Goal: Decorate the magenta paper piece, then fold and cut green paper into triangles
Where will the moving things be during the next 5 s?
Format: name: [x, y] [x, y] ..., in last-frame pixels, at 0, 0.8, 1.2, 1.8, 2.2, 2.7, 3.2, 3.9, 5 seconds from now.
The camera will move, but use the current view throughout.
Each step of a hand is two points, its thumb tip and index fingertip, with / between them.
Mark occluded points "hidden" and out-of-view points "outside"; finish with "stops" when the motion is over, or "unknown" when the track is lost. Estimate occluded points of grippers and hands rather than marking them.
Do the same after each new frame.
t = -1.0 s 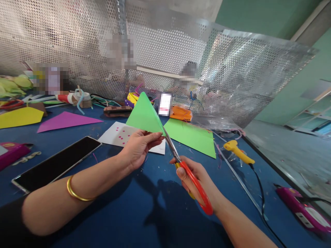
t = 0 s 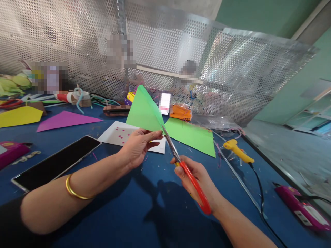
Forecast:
red and yellow handled scissors: [185, 171] [183, 169] [183, 171] [190, 165] [193, 172] [191, 174] [190, 176] [188, 178] [188, 179]
green paper sheet: [143, 113] [148, 115] [149, 115] [152, 111] [146, 123] [153, 124] [154, 126] [153, 126] [157, 129]
left hand: [164, 132]/[160, 133] [167, 136]/[163, 136] [168, 137]/[164, 137] [151, 118]/[148, 121] [147, 120]/[148, 117] [153, 129]/[154, 124] [155, 131]/[156, 126] [154, 131]/[156, 126] [158, 134]/[159, 129]
right hand: [173, 166]/[171, 168] [175, 168]/[170, 166] [174, 163]/[172, 169] [180, 161]/[176, 164] [183, 171]/[178, 169] [187, 177]/[176, 171] [181, 175]/[175, 174] [178, 176]/[174, 176] [175, 178]/[175, 181]

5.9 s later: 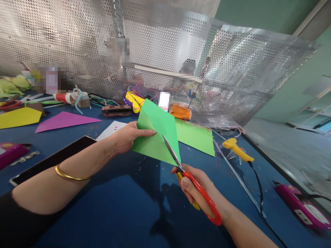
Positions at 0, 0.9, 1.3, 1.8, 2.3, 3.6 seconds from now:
red and yellow handled scissors: [187, 177] [187, 178] [186, 178] [193, 178] [194, 177] [196, 179]
left hand: [158, 133]/[158, 130] [162, 138]/[161, 134] [161, 137]/[161, 133] [154, 128]/[154, 125] [160, 136]/[159, 132] [163, 139]/[161, 135]
right hand: [180, 175]/[173, 177] [176, 175]/[176, 182] [173, 176]/[175, 183] [195, 179]/[180, 177] [192, 177]/[179, 175] [191, 179]/[185, 184]

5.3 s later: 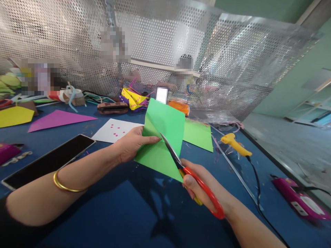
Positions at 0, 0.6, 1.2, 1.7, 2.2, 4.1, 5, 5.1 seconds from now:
red and yellow handled scissors: hidden [186, 175] [186, 173] [187, 175] [187, 177] [208, 133] [197, 142] [197, 141]
left hand: [163, 140]/[161, 135] [163, 140]/[162, 135] [159, 129]/[158, 127] [161, 134]/[160, 131] [161, 133]/[160, 131] [132, 106]/[142, 118] [159, 131]/[157, 128] [157, 129]/[156, 126]

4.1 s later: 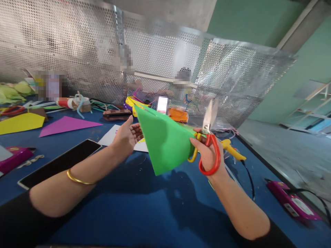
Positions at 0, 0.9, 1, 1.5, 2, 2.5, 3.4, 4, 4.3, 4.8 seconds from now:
red and yellow handled scissors: [205, 138] [197, 147] [196, 145] [201, 161] [197, 165] stops
green paper sheet: [164, 140] [161, 144] [160, 143] [149, 131] [152, 137] stops
left hand: [139, 114]/[147, 125] [163, 136]/[161, 133] [161, 135]/[159, 131] [148, 123]/[148, 119] [152, 129]/[152, 125] [155, 130]/[154, 126] stops
right hand: [190, 139]/[194, 132] [184, 145]/[183, 142] [186, 144]/[185, 141] [201, 169]/[186, 158] [196, 171]/[183, 164] [192, 170]/[182, 164] [196, 169]/[183, 165] [194, 168]/[183, 165] [195, 169]/[183, 166] [193, 169]/[185, 168]

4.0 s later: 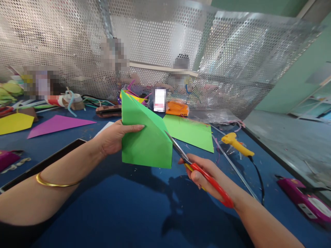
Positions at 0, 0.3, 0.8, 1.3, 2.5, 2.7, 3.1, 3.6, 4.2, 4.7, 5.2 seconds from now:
green paper sheet: [146, 136] [146, 136] [146, 136] [146, 136] [147, 136] [147, 136] [147, 136] [147, 136] [147, 138] [151, 145] [150, 147]
left hand: [146, 127]/[146, 122] [146, 128]/[146, 123] [147, 128]/[146, 123] [147, 127]/[146, 123] [147, 128]/[147, 123] [147, 128]/[147, 123] [147, 127]/[146, 123] [147, 127]/[147, 123] [148, 129]/[148, 124] [154, 134]/[154, 131] [154, 135]/[153, 131]
right hand: [192, 173]/[180, 166] [192, 174]/[180, 167] [190, 174]/[183, 169] [189, 174]/[182, 168] [183, 173]/[182, 168] [182, 172]/[183, 169] [181, 172]/[183, 170] [183, 174]/[182, 170] [185, 173]/[183, 171] [184, 172]/[183, 171] [182, 171]/[192, 176]

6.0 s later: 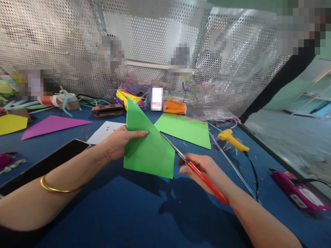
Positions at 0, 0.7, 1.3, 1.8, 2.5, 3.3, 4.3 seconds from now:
red and yellow handled scissors: [190, 165] [204, 143] [201, 152] [213, 142] [212, 143] [217, 142] [207, 148]
green paper sheet: [146, 146] [149, 151] [161, 170] [148, 139] [176, 125] [187, 130] [187, 130]
green paper triangle: hidden [173, 138] [184, 149] [187, 152] [186, 168] [177, 168] [164, 145]
left hand: [151, 134]/[150, 131] [152, 137]/[153, 134] [161, 149]/[163, 147] [142, 130]/[145, 126] [171, 113]/[174, 115] [169, 162]/[153, 166] [162, 140]/[164, 139]
right hand: [176, 167]/[183, 173] [187, 148]/[193, 139] [185, 156]/[188, 145] [197, 144]/[201, 137] [197, 145]/[197, 137] [196, 145]/[203, 133] [191, 146]/[193, 140]

